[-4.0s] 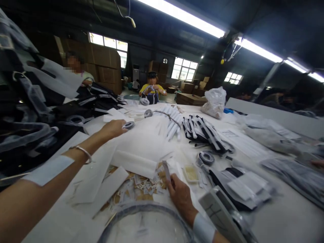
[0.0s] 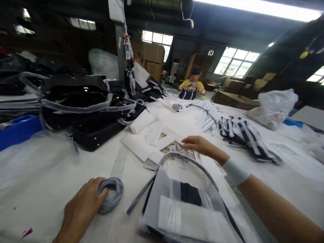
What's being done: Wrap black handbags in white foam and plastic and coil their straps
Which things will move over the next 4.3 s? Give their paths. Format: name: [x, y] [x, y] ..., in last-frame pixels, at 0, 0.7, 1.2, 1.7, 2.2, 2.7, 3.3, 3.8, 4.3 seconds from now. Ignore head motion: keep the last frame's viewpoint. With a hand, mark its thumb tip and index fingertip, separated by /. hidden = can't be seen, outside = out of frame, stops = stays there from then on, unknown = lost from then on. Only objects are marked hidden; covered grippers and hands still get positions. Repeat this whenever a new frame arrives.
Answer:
coiled strap in plastic wrap: [110, 194] [183, 177] [181, 199] [177, 188] [170, 184] [171, 183] stops
white and brown cardboard strip: hidden hidden hidden hidden hidden hidden [194, 150] [194, 152] [188, 177]
left hand: [103, 187]/[106, 182] [171, 166]/[172, 161] [165, 187]/[166, 184] [163, 171]/[165, 170] [169, 176]/[168, 171] [166, 177]/[168, 173] [167, 176]/[168, 173] [178, 170]/[178, 162] [181, 161]/[183, 160]
right hand: [184, 145]/[182, 144] [187, 171]/[183, 167] [185, 189]/[184, 188] [179, 181]/[176, 177] [174, 175]/[172, 167] [172, 176]/[171, 172] [196, 160]/[198, 158] [198, 160]/[198, 160] [194, 167]/[193, 165]

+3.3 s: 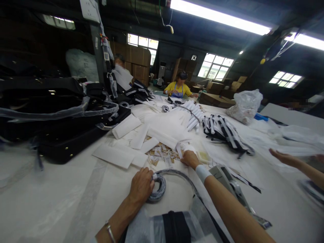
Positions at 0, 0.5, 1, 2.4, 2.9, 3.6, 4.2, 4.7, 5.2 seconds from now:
black handbag wrapped in foam and plastic: [175, 231] [175, 231] [175, 231] [175, 231] [175, 231] [173, 241] [173, 238] [172, 234] [172, 231]
white and brown cardboard strip: [179, 151] [179, 153] [171, 179] [170, 197] [160, 178] [162, 187] [159, 173] [157, 167] [159, 168]
left hand: [151, 181]/[152, 178] [160, 174]/[161, 165] [165, 164]/[167, 163] [151, 177]/[156, 171] [153, 178]/[158, 172] [158, 167]/[155, 178] [160, 168]/[157, 172] [159, 166]/[154, 171] [159, 168]/[160, 171]
right hand: [181, 160]/[183, 158] [182, 160]/[183, 161] [178, 168]/[176, 166] [168, 194]/[165, 197] [161, 176]/[158, 177] [160, 179]/[155, 176] [163, 178]/[157, 178] [160, 177]/[159, 178] [162, 178]/[160, 179]

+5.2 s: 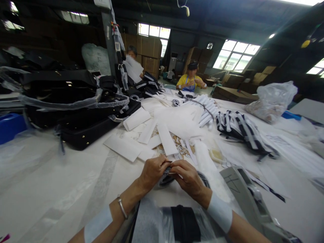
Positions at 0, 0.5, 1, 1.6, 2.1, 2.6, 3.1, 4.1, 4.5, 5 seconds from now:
white and brown cardboard strip: [169, 163] [169, 162] [169, 159] [173, 171] [167, 168] [163, 157] [183, 159] [175, 183] [174, 181] [169, 163]
white and brown cardboard strip: hidden hidden hidden hidden [179, 178] [190, 145] [194, 145] stops
left hand: [169, 163]/[170, 165] [168, 160]/[167, 164] [167, 167]/[168, 157] [175, 167]/[171, 175] [175, 171]/[171, 172] [164, 154]/[163, 158] [164, 166]/[165, 157] [165, 164]/[165, 162] [170, 161]/[168, 170] [167, 160]/[163, 165]
right hand: [172, 172]/[170, 174] [171, 172]/[170, 172] [169, 161]/[169, 164] [172, 177]/[170, 166] [175, 170]/[171, 167] [191, 152]/[191, 140] [175, 164]/[176, 165] [173, 172]/[168, 172] [175, 174]/[167, 166] [172, 171]/[168, 169]

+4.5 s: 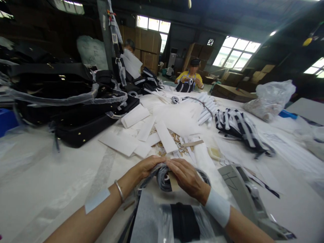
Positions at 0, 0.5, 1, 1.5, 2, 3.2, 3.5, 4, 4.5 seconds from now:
black handbag wrapped in foam and plastic: [182, 225] [182, 224] [183, 225] [183, 228] [182, 230] [180, 231] [181, 232] [189, 228] [194, 232]
coiled strap in plastic wrap: [166, 178] [168, 178] [170, 179] [172, 181] [174, 182] [169, 185] [169, 185] [169, 178] [170, 176]
white and brown cardboard strip: [173, 180] [169, 161] [172, 167] [173, 169] [172, 173] [170, 173] [171, 172] [168, 167] [169, 165]
left hand: [170, 160]/[167, 168] [166, 158]/[163, 163] [169, 162]/[170, 168] [175, 174]/[171, 170] [173, 179]/[171, 172] [174, 171]/[171, 172] [174, 172]/[171, 173] [174, 170]/[171, 170] [174, 170]/[170, 167]
right hand: [174, 173]/[166, 165] [172, 169]/[167, 168] [174, 168]/[172, 170] [174, 175]/[177, 174] [178, 175]/[178, 179] [172, 186]/[171, 168] [171, 191]/[172, 170] [237, 175]/[230, 168] [278, 218]/[271, 220]

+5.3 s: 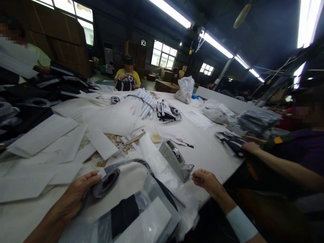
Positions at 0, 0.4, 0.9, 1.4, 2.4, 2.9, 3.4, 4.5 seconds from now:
black handbag wrapped in foam and plastic: [132, 219] [123, 228] [109, 241] [111, 238] [121, 238] [125, 242] outside [191, 202]
coiled strap in plastic wrap: [106, 183] [105, 183] [107, 180] [105, 183] [105, 185] [108, 186] [102, 195] [149, 140]
white and brown cardboard strip: [102, 173] [102, 175] [100, 180] [101, 179] [104, 175] [106, 176] [95, 180] [142, 127]
piece of clear tape: [191, 175] [194, 175] [99, 188] [101, 182] hidden hidden hidden hidden
left hand: [105, 177]/[105, 175] [104, 178]/[105, 175] [104, 183]/[104, 178] [100, 185]/[103, 178] [86, 190]/[84, 183] [102, 182]/[100, 180] [89, 188]/[88, 184] [138, 135]/[134, 124]
right hand: [194, 171]/[194, 174] [193, 173]/[194, 173] [95, 189]/[110, 180] [100, 185]/[113, 183] [147, 182]/[154, 185] outside outside/[144, 242] [198, 185]/[189, 178]

